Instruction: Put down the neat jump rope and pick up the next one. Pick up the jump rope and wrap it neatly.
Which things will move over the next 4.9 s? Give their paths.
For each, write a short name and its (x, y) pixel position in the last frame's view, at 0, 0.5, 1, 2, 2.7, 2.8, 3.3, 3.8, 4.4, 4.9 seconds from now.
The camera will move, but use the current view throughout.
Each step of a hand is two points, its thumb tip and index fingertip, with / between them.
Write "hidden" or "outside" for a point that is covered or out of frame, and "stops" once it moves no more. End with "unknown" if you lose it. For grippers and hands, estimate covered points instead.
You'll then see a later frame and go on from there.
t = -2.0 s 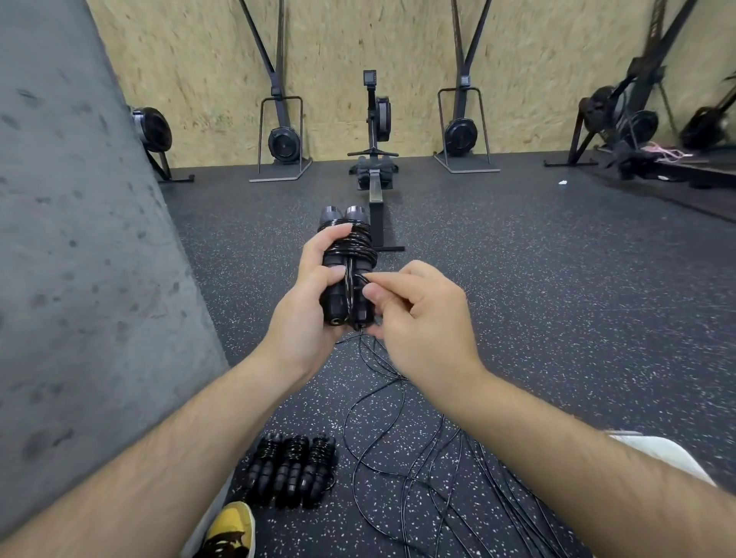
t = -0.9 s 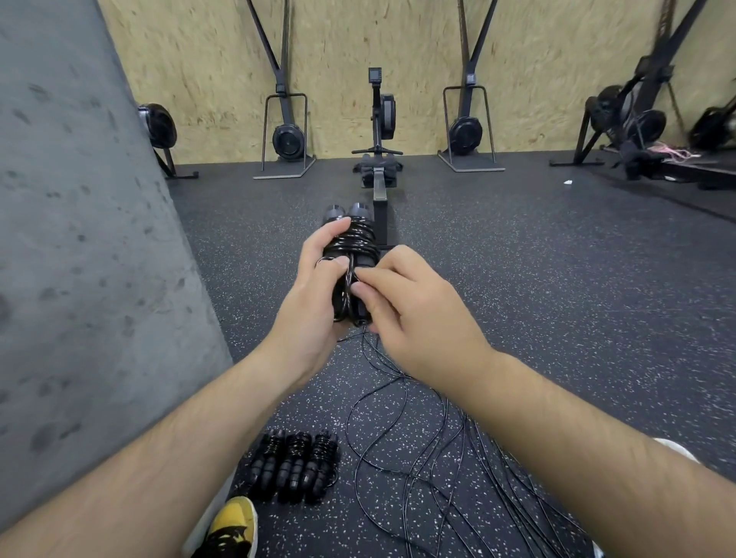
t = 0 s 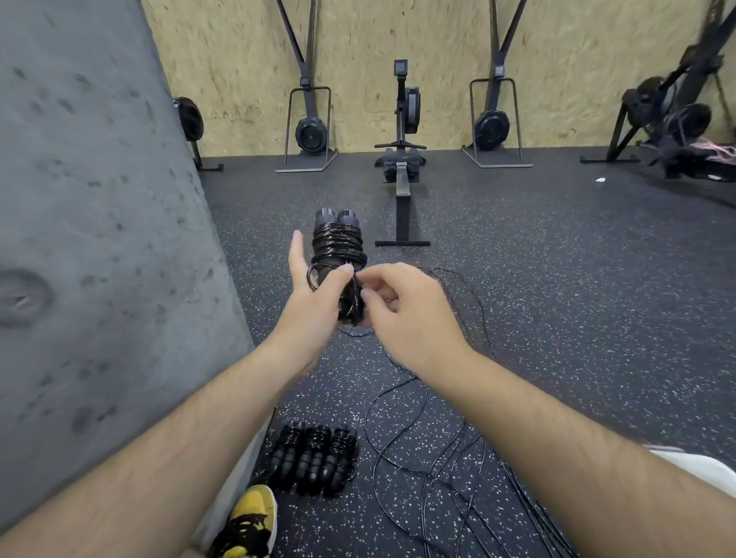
black jump rope with foam handles: (339, 262) (294, 291) (295, 384) (299, 446) stops
left hand: (355, 267)/(300, 226) (297, 300)/(281, 269) (303, 398)/(285, 380) (347, 447)/(354, 448) (429, 549)/(417, 547) outside/(414, 557) (424, 521)/(424, 525) (439, 513)/(441, 517) (439, 497)/(443, 506) (437, 490)/(427, 486)
right hand: (370, 292)/(357, 278) (285, 329)/(307, 298) (303, 403)/(306, 376) (356, 445)/(351, 452) (448, 546)/(440, 542) (448, 555)/(442, 549) outside/(440, 547) (475, 536)/(488, 514) (459, 512)/(453, 513) (449, 496)/(446, 500)

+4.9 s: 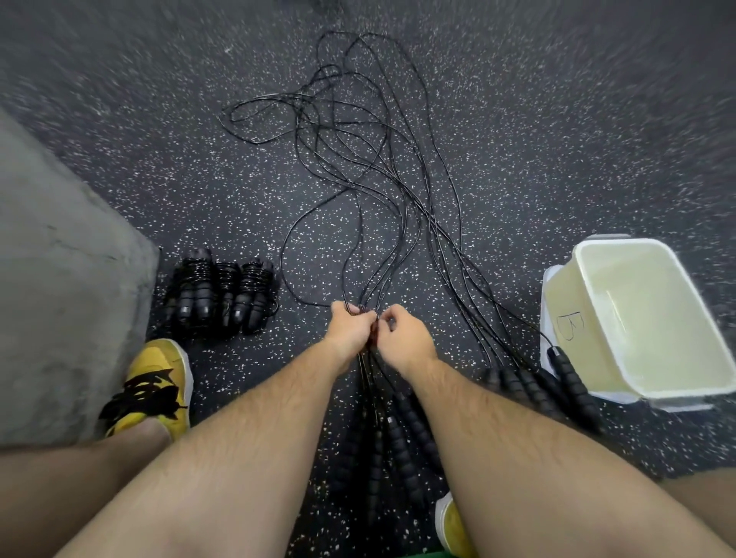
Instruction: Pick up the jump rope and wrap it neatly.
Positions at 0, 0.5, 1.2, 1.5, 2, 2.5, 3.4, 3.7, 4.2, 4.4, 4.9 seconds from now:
black jump rope with foam handles: (373, 397) (382, 419) (379, 479) (386, 529) (289, 371) (297, 341) (308, 345) (313, 351) (340, 354) (324, 324) (281, 285)
left hand: (371, 315)/(360, 313) (368, 314)/(392, 337) (344, 277)/(367, 287) (327, 243)/(360, 254) outside/(322, 25) (317, 30)/(339, 47) outside outside (292, 24)/(280, 62) outside (287, 93)/(303, 84)
right hand: (385, 320)/(382, 324) (368, 279)/(361, 298) (349, 238)/(332, 251) (300, 172)/(298, 188) outside outside outside (279, 19)/(297, 56) outside (311, 68)/(271, 43) outside

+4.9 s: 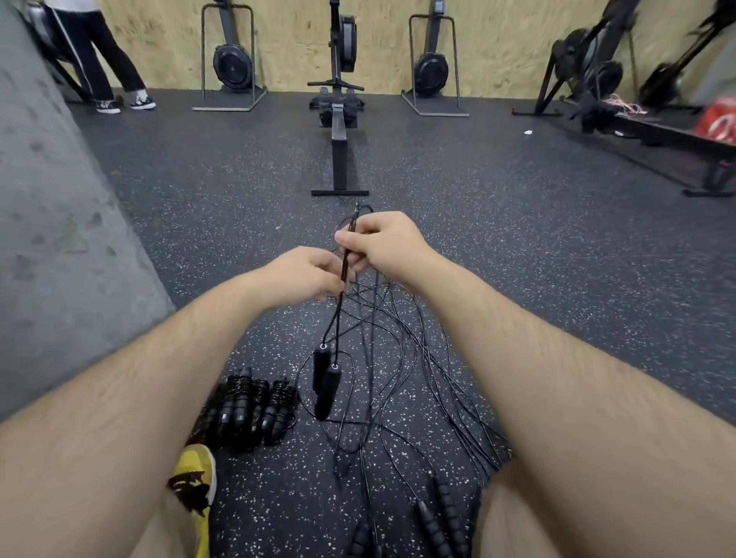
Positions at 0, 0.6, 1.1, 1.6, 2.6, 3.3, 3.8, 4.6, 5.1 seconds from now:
black jump rope with foam handles: (327, 377) (343, 369) (341, 340) (329, 331) (319, 312) (318, 290) (355, 292) (342, 254) (330, 245)
left hand: (339, 287)/(346, 284) (343, 234)/(351, 245) (337, 258)/(338, 265) (331, 228)/(336, 231) (336, 250)/(336, 255) (313, 214)/(315, 222) (321, 310)/(350, 248) (326, 273)/(311, 250) (321, 263)/(309, 241)
right hand: (342, 238)/(356, 252) (343, 277)/(355, 279) (346, 255)/(340, 253) (312, 259)/(336, 271) (335, 233)/(327, 249) (296, 290)/(299, 287) (321, 298)/(335, 297) (368, 272)/(366, 242) (352, 251)/(348, 233)

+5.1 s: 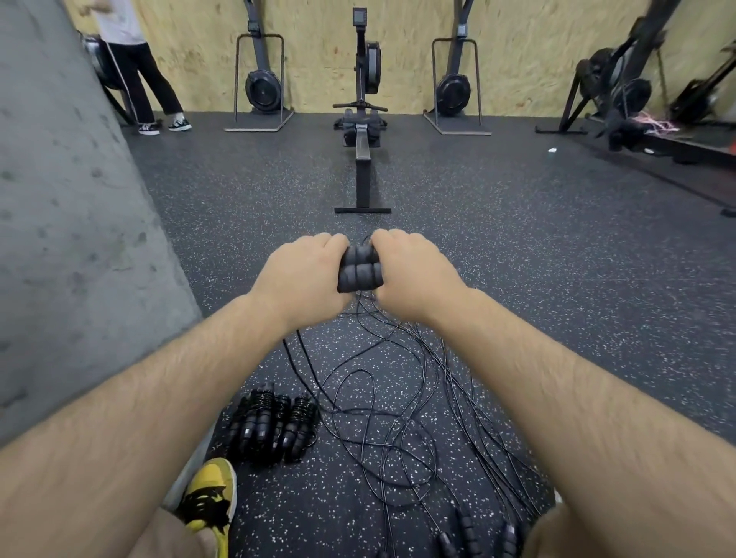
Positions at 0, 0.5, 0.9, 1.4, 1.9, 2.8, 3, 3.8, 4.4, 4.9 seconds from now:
black jump rope with foam handles: (360, 268) (338, 230) (335, 239) (310, 273) (332, 275) (328, 284) (330, 287) (358, 278) (334, 247) (332, 262)
left hand: (351, 285)/(340, 263) (327, 249)/(311, 228) (333, 256)/(311, 234) (305, 291)/(290, 255) (351, 296)/(329, 245) (342, 308)/(309, 277) (345, 310)/(315, 276) (377, 307)/(353, 268) (353, 274)/(319, 242) (344, 287)/(313, 256)
right hand: (382, 274)/(378, 256) (307, 316)/(324, 278) (266, 306)/(258, 317) (356, 266)/(361, 290) (364, 281)/(381, 279) (378, 267)/(376, 265) (383, 257)/(377, 258) (399, 279)/(380, 277) (364, 279)/(359, 298) (378, 266)/(397, 281)

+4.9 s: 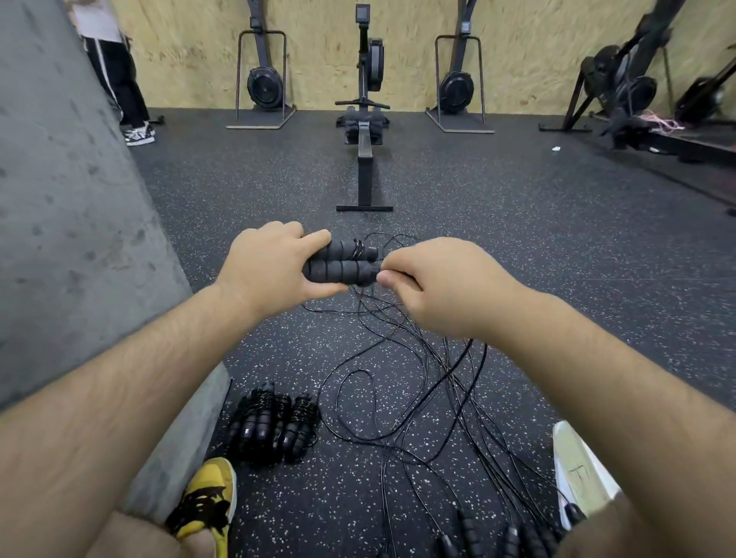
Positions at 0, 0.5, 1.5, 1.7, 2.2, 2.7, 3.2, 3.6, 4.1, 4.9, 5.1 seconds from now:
black jump rope with foam handles: (333, 262) (373, 289) (336, 252) (337, 256) (350, 297) (378, 306) (367, 252) (347, 244) (342, 259) (405, 311) (405, 301)
left hand: (346, 288)/(314, 256) (384, 321)/(365, 273) (350, 278)/(318, 244) (349, 281)/(321, 246) (362, 324)/(345, 277) (389, 339)/(379, 283) (376, 284)/(368, 225) (356, 271)/(343, 222) (344, 284)/(335, 242) (403, 345)/(403, 281) (398, 334)/(407, 268)
right hand: (381, 267)/(400, 283) (408, 244)/(406, 256) (365, 289)/(375, 301) (368, 281)/(384, 290) (384, 279)/(387, 280) (401, 263)/(401, 269) (375, 287)/(374, 304) (369, 274)/(358, 297) (380, 275)/(391, 309) (408, 261)/(417, 273) (402, 271)/(409, 274)

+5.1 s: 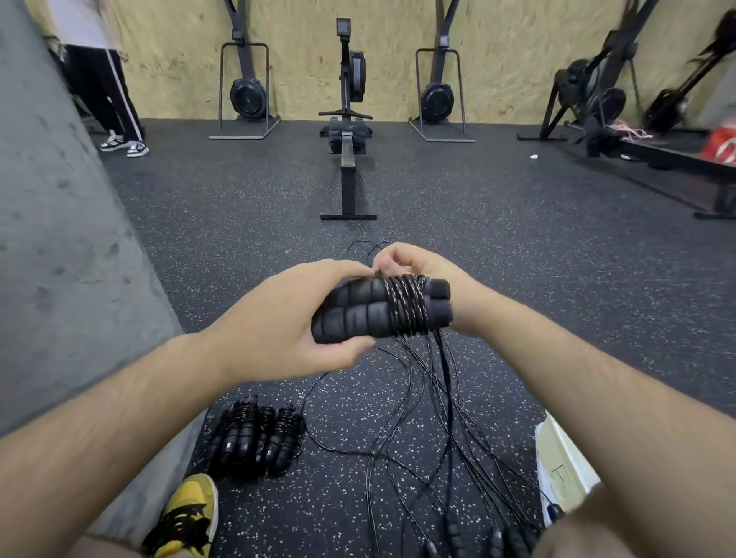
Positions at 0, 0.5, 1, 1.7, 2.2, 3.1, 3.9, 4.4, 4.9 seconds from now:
black jump rope with foam handles: (375, 308) (321, 251) (315, 273) (368, 334) (367, 276) (326, 298) (368, 334) (357, 278) (330, 284)
left hand: (367, 341)/(375, 277) (319, 279)/(313, 214) (311, 294)/(316, 242) (355, 352)/(359, 307) (362, 315)/(360, 249) (312, 326)/(328, 268) (343, 355)/(362, 309) (347, 320)/(344, 251) (319, 314)/(317, 253)
right hand: (373, 279)/(379, 283) (339, 293)/(330, 318) (351, 288)/(372, 300) (374, 274)/(384, 278) (383, 293)/(379, 314) (346, 283)/(367, 296) (371, 272)/(372, 276) (351, 318)/(344, 329) (331, 319)/(345, 343)

